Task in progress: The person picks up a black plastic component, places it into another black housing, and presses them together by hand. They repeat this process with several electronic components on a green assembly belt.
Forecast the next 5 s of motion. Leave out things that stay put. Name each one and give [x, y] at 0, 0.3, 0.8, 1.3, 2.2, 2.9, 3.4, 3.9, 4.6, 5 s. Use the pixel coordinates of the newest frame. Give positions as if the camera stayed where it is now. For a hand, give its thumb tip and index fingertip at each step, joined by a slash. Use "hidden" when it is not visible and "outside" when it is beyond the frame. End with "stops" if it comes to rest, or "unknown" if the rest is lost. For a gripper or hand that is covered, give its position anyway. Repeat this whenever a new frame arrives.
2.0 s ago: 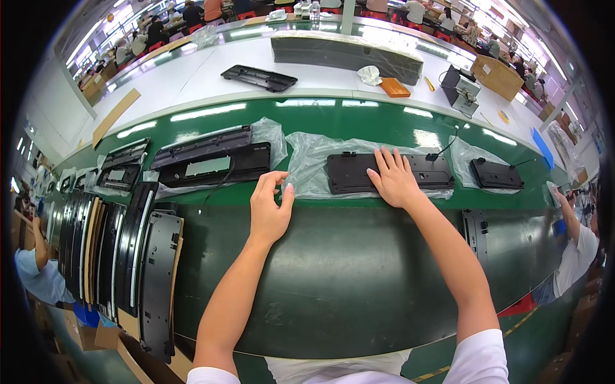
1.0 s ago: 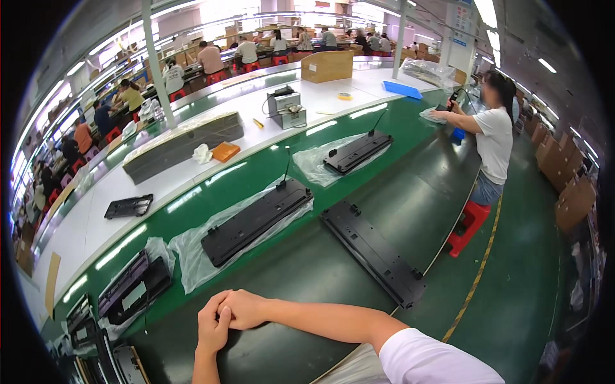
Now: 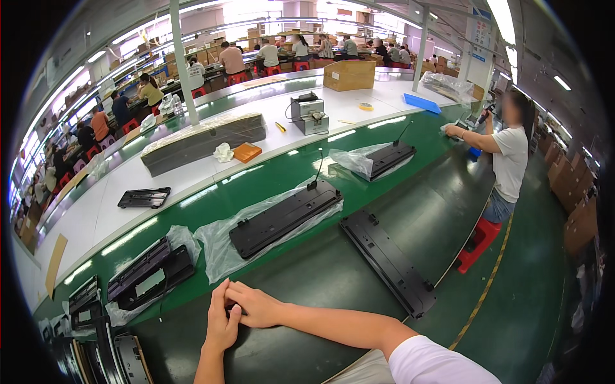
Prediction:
black plastic keyboard back cover: [140, 266] [140, 266] [140, 266] [140, 270] [129, 216] [84, 257] [92, 278] [93, 279] [91, 281] [79, 286]
black keyboard housing with cable: [156, 280] [156, 280] [156, 280] [156, 280] [156, 280] [156, 280] [194, 263] [209, 261] [209, 260] [223, 264]
left hand: [238, 306]/[229, 283] [242, 309]/[239, 290] [235, 306]/[235, 293] [240, 301]/[241, 291] [187, 288]/[166, 276] [117, 293]/[96, 275] [110, 291]/[109, 287] [110, 293]/[106, 288] [111, 291]/[112, 289] [98, 292]/[90, 286]
right hand: [234, 310]/[231, 304] [241, 312]/[247, 310] [235, 314]/[242, 311] [184, 248]/[167, 243] [177, 156]/[183, 161] [201, 222]/[200, 212] [238, 234]/[237, 227] [251, 232]/[246, 231] [245, 235]/[242, 234] [225, 258]/[215, 255]

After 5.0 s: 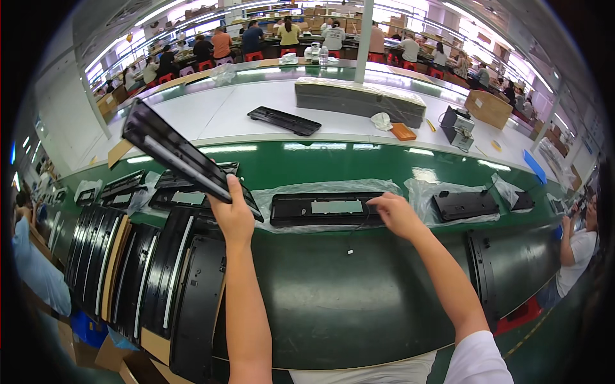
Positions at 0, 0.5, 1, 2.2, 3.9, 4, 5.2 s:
black plastic keyboard back cover: [189, 160] [189, 158] [203, 154] [375, 170] [381, 187] [381, 188] [391, 206]
left hand: [231, 177]/[214, 166] [236, 174]/[225, 155] [247, 176]/[236, 158] [348, 187]/[375, 153] [367, 201]/[379, 174] [367, 203]/[379, 176] [399, 224]/[397, 193]
right hand: [381, 211]/[373, 204] [385, 192]/[388, 193] [388, 201]/[389, 201] [408, 181]/[406, 175] [416, 192]/[416, 180] [416, 195]/[416, 183] [431, 201]/[432, 193]

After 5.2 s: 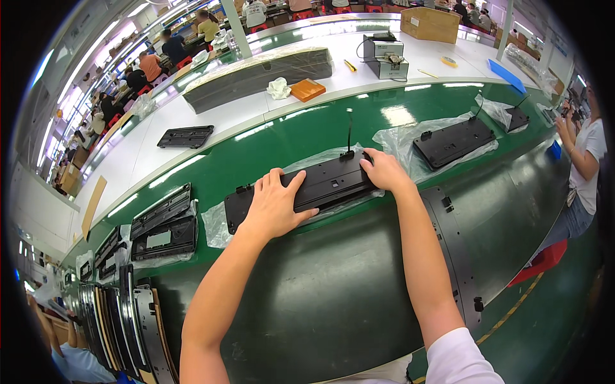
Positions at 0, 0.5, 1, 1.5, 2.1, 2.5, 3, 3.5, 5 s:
black plastic keyboard back cover: [306, 190] [308, 189] [308, 176] [309, 174] [322, 169] [329, 166] [340, 164] [345, 164] [357, 173]
black keyboard housing with cable: [312, 204] [312, 204] [312, 204] [312, 204] [312, 204] [312, 204] [312, 204] [312, 204] [353, 186]
left hand: [313, 213]/[302, 174] [322, 210]/[309, 173] [263, 193]/[252, 182] [267, 183]/[258, 174] [291, 197]/[291, 184] [300, 199]/[296, 183] [300, 196]/[299, 179] [296, 192]/[292, 172] [298, 272]/[287, 251]
right hand: [364, 161]/[367, 149] [368, 157]/[371, 148] [375, 149]/[377, 149] [383, 146]/[387, 151] [388, 145]/[392, 150] [395, 143]/[395, 149] [399, 142]/[398, 146] [402, 143]/[401, 147] [348, 175]/[350, 151]

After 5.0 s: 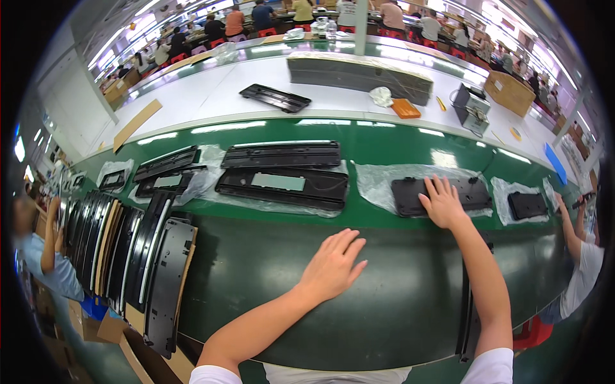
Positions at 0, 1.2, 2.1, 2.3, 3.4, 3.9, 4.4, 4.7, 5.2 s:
black plastic keyboard back cover: [442, 196] [507, 199] stops
black keyboard housing with cable: [442, 204] [512, 208] stops
black plastic keyboard back cover: [282, 155] [270, 113] [175, 130] [179, 131] [182, 131] [264, 118] [275, 118] [278, 118] [285, 115]
black keyboard housing with cable: [281, 185] [281, 185] [320, 185] [319, 181] [354, 185] [395, 192] stops
left hand: [364, 263]/[362, 240] [340, 222]/[336, 196] [219, 154]/[199, 134] [223, 157]/[195, 134] [250, 161]/[219, 134] [297, 158]/[278, 136] [305, 163]/[286, 135] [308, 164]/[288, 135] [314, 168]/[294, 136]
right hand: [423, 196]/[429, 176] [376, 113]/[374, 111] [379, 200]/[387, 193] [388, 185]/[386, 177] [408, 189]/[410, 185] [433, 188]/[433, 188] [434, 178]/[437, 182] [433, 180]/[437, 183] [445, 185]/[443, 185]

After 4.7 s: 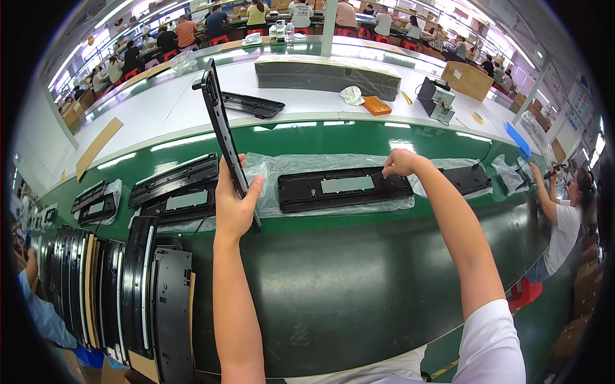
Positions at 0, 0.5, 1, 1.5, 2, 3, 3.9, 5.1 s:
black plastic keyboard back cover: [226, 139] [233, 135] [278, 128] [399, 123] [418, 132] [418, 153] [400, 163] [395, 181]
left hand: [258, 178]/[237, 152] [264, 181]/[242, 153] [284, 191]/[266, 156] [339, 165]/[338, 117] [349, 153]/[355, 114] [347, 173]/[361, 140] [350, 182]/[358, 149] [379, 202]/[370, 167]
right hand: [381, 173]/[385, 176] [393, 177]/[392, 176] [417, 161]/[416, 159] [409, 138]/[402, 138] [411, 137]/[401, 138] [404, 152]/[402, 147] [396, 171]/[398, 169] [412, 174]/[411, 170]

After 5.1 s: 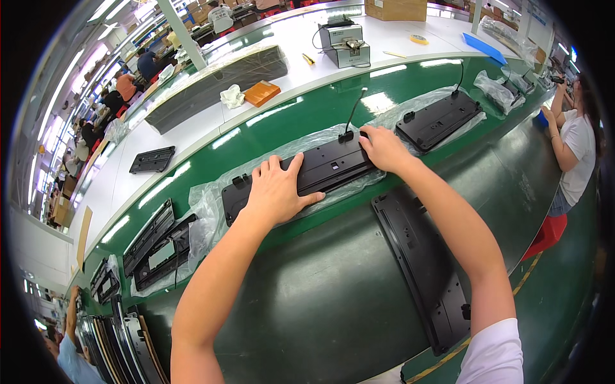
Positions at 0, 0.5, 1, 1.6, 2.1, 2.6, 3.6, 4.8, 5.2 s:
black plastic keyboard back cover: [307, 174] [301, 170] [303, 163] [317, 158] [336, 163] [345, 160] [375, 142] stops
black keyboard housing with cable: [315, 188] [315, 188] [315, 188] [315, 188] [323, 184] [323, 183] [379, 154] stops
black plastic keyboard back cover: [148, 235] [148, 235] [148, 235] [148, 235] [148, 235] [148, 235] [123, 258] [66, 322] [75, 303]
black keyboard housing with cable: [162, 255] [162, 255] [162, 255] [162, 255] [162, 255] [162, 255] [162, 255] [162, 255] [208, 232]
left hand: [319, 197]/[296, 156] [259, 207]/[244, 183] [255, 191]/[246, 180] [269, 189]/[257, 180] [273, 225]/[254, 195] [263, 281]/[251, 259] [267, 277]/[260, 261] [130, 263]/[112, 248] [132, 257]/[121, 245]
right hand: [363, 138]/[363, 132] [367, 135]/[362, 133] [370, 129]/[369, 129] [380, 126]/[378, 127] [391, 124]/[390, 117] [316, 169]/[319, 144] [221, 183]/[207, 181] [211, 217]/[224, 207] [290, 191]/[303, 186]

